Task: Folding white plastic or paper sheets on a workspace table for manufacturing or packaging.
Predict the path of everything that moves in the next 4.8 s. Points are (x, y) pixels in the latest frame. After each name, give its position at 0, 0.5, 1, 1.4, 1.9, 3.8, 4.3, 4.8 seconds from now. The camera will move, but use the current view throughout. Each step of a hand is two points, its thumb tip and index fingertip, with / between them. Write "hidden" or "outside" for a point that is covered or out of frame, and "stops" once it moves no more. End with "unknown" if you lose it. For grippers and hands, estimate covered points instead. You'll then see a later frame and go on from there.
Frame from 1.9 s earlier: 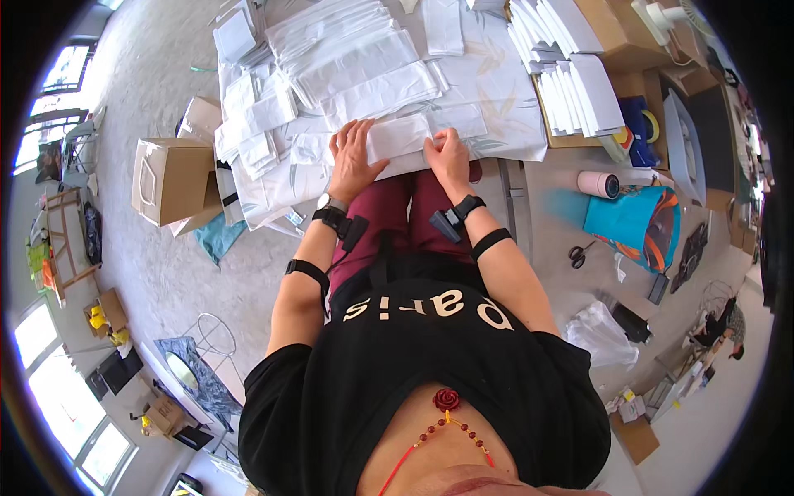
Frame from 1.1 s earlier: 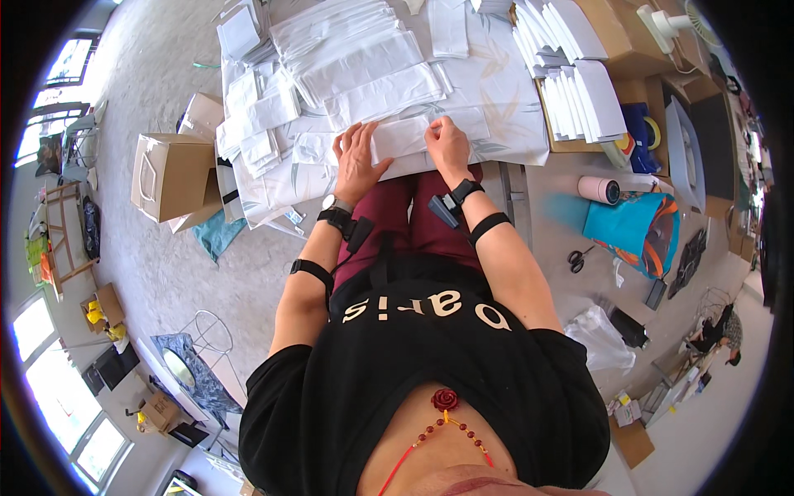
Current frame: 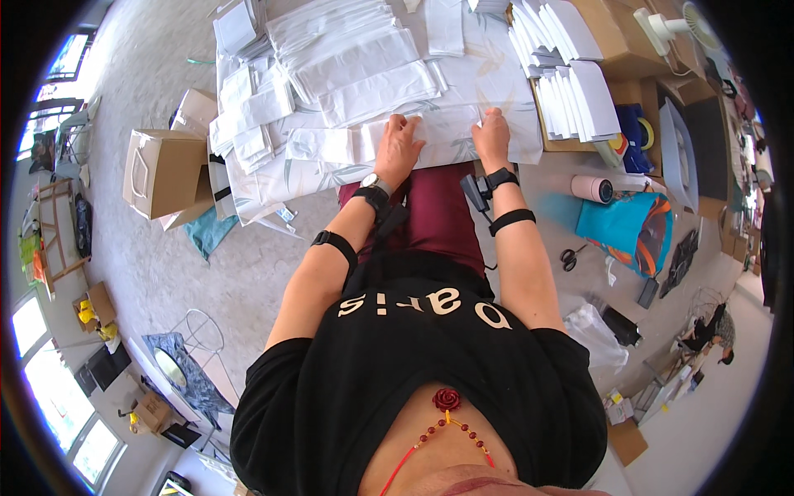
white sheet strip: (449, 124) (444, 123) (427, 122) (398, 130) (399, 134) (393, 135) stops
white sheet strip: (357, 144) (357, 144) (357, 144) (357, 144) (357, 144) (332, 149) (307, 154) (294, 159)
left hand: (422, 143)/(419, 118) (425, 142)/(421, 117) (425, 144)/(422, 121) (381, 116)/(395, 124) (377, 130)/(376, 135) (300, 149)/(286, 149) (272, 138)/(266, 142) (239, 156)/(234, 159)
right hand: (475, 123)/(486, 114) (472, 117)/(478, 116) (434, 119)/(440, 118) (404, 127)/(408, 120) (432, 128)/(435, 122) (425, 142)/(418, 117) stops

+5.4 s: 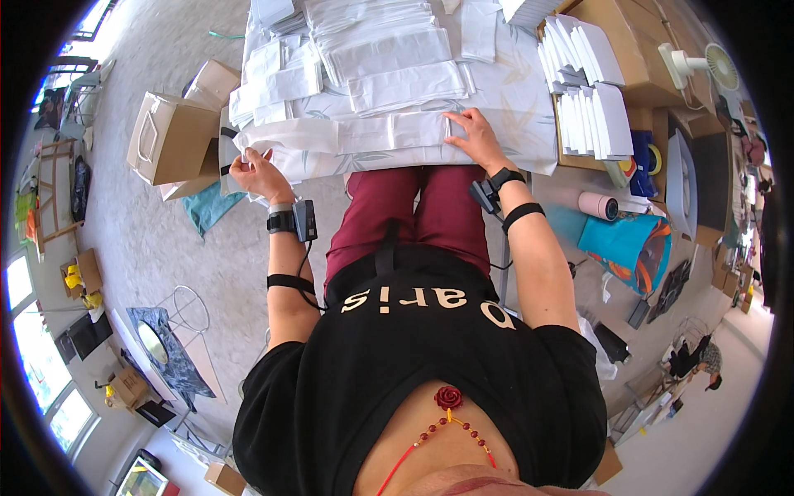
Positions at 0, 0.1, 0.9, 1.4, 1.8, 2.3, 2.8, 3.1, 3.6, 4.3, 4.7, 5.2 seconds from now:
white sheet strip: (418, 129) (418, 129) (418, 129) hidden hidden hidden hidden hidden hidden (369, 132) (379, 125) (391, 123)
white sheet strip: (325, 135) (326, 135) (319, 133) (377, 109) (424, 114) (440, 124) (441, 126) (443, 126) (475, 122) stops
left hand: (249, 147)/(244, 153) (251, 149)/(246, 155) (283, 128)/(274, 129) (384, 135)/(351, 109) (369, 149)/(358, 131) (373, 148)/(370, 136) (373, 149)/(371, 137) (373, 148)/(372, 135) (373, 148)/(371, 136) (357, 133)/(353, 133) (373, 128)/(372, 124) (394, 128)/(384, 123)
right hand: (447, 140)/(444, 114) (448, 141)/(446, 114) (384, 139)/(386, 115) (404, 92)/(409, 91) (477, 98)/(480, 95) (494, 118)/(496, 115) (493, 126)/(497, 120) (494, 128)/(500, 119) (424, 127)/(424, 118) (396, 140)/(393, 121) (395, 145)/(391, 122) (408, 140)/(409, 115)

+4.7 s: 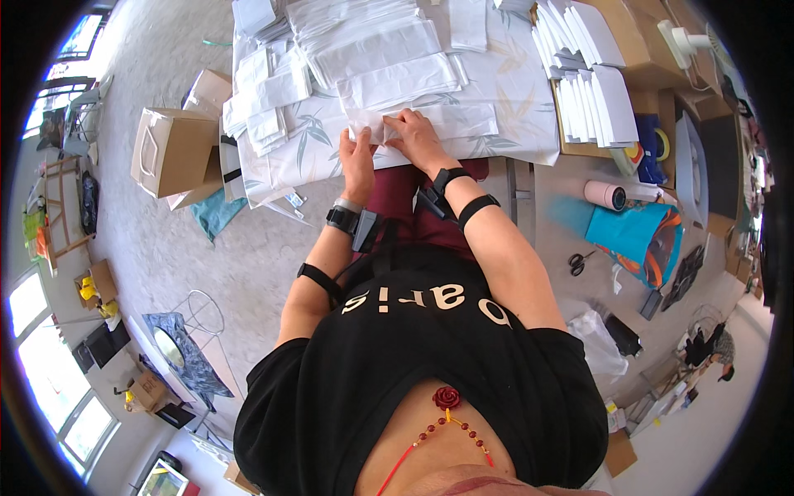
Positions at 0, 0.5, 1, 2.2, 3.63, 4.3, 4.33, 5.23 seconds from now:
white sheet strip: (370, 125) (382, 121) (417, 125) stops
left hand: (364, 128)/(364, 124) (385, 127)/(376, 122) (415, 136)/(400, 118) (411, 160)/(397, 120) stops
right hand: (389, 143)/(383, 120) (402, 137)/(401, 112) (438, 123)/(447, 111) (443, 124)/(448, 109) outside outside outside outside

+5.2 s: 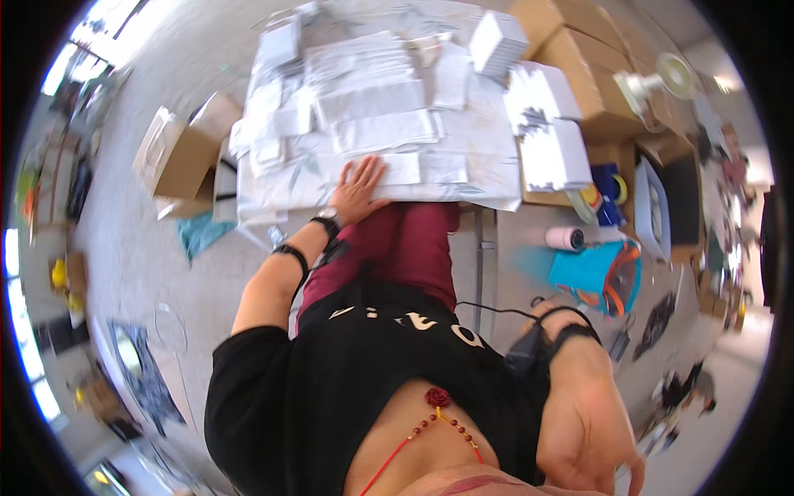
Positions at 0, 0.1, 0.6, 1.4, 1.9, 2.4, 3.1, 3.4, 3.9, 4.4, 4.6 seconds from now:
white sheet strip: (385, 131) (385, 131) (385, 131) (375, 131) (379, 127) (321, 123) (358, 122) (352, 113) (360, 104) (347, 127) (345, 133)
left hand: (387, 202)/(382, 165) (385, 201)/(381, 163) (394, 146)/(397, 133) (413, 129)/(408, 130) (399, 121)/(401, 123) (304, 116)/(303, 113) (358, 129)/(355, 128) (347, 119)/(345, 119) (310, 108)/(307, 106) (341, 129)/(339, 126) (339, 133)/(337, 130)
right hand: outside (585, 467)/(564, 475) (390, 175)/(392, 171) (387, 177)/(387, 171) (388, 175)/(388, 173) (391, 175)/(388, 171) (366, 128)/(367, 127) (362, 112)/(359, 115) (401, 109)/(411, 101) (352, 133)/(353, 124) (351, 136)/(352, 130)

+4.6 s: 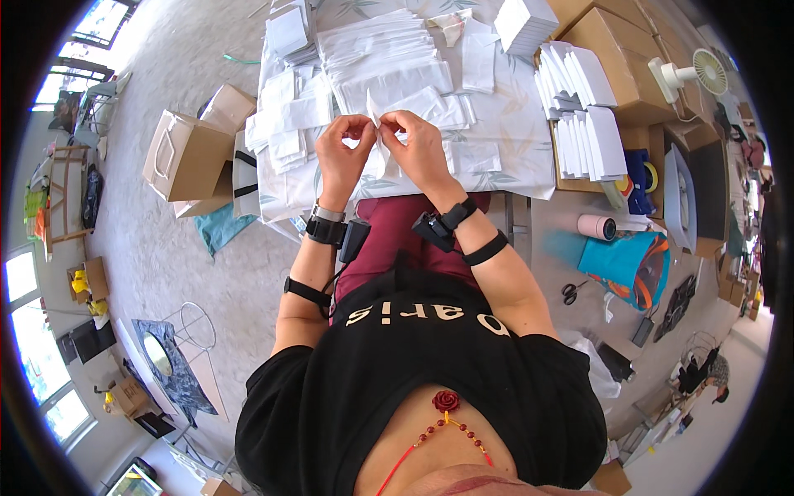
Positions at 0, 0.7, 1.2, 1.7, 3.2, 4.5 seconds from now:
white sheet strip: (375, 124) (364, 132) (377, 136) (371, 145) (400, 161) (398, 165)
left hand: (369, 125)/(366, 122) (359, 134)/(355, 129) (365, 133)/(361, 129) (334, 126)/(330, 120) (356, 185)/(354, 168) (443, 164)/(444, 148)
right hand: (383, 129)/(384, 123) (373, 140)/(375, 131) (383, 138)/(384, 130) (401, 135)/(399, 132) (444, 168)/(441, 176) (489, 160)/(502, 156)

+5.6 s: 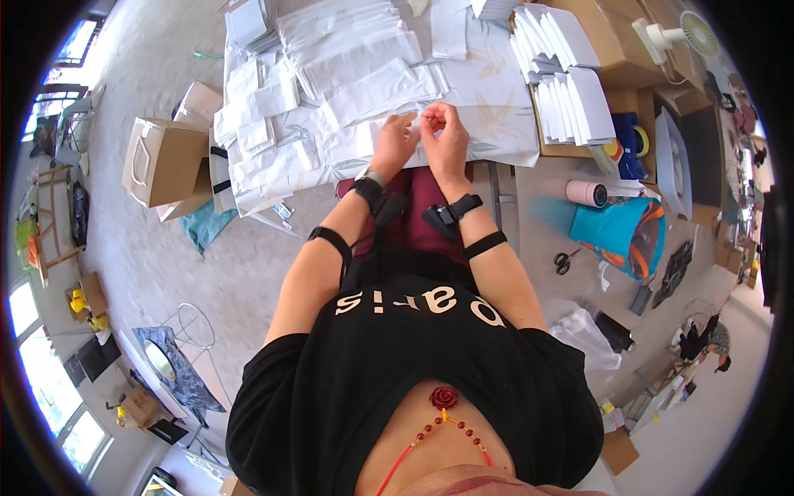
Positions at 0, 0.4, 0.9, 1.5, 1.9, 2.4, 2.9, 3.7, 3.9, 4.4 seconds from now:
white sheet strip: (421, 124) (411, 129) (400, 132) (398, 133) (397, 134) (397, 133) (390, 133) stops
white sheet strip: (347, 148) (347, 148) (347, 148) (347, 148) (347, 148) (347, 148) (347, 148) (306, 159) stops
left hand: (417, 132)/(413, 114) (382, 117)/(389, 126) (377, 124)/(371, 125) (373, 126)/(368, 129) (372, 126)/(367, 128) (372, 127)/(366, 128) (318, 144)/(308, 140) (244, 179)/(231, 186) stops
right hand: (424, 118)/(430, 108) (389, 130)/(392, 122) (433, 124)/(434, 117) (422, 125)/(421, 117) (423, 128)/(421, 118) (421, 134)/(419, 116) (427, 142)/(421, 115) (430, 140)/(424, 113) (423, 138)/(419, 112) (383, 150)/(373, 110)

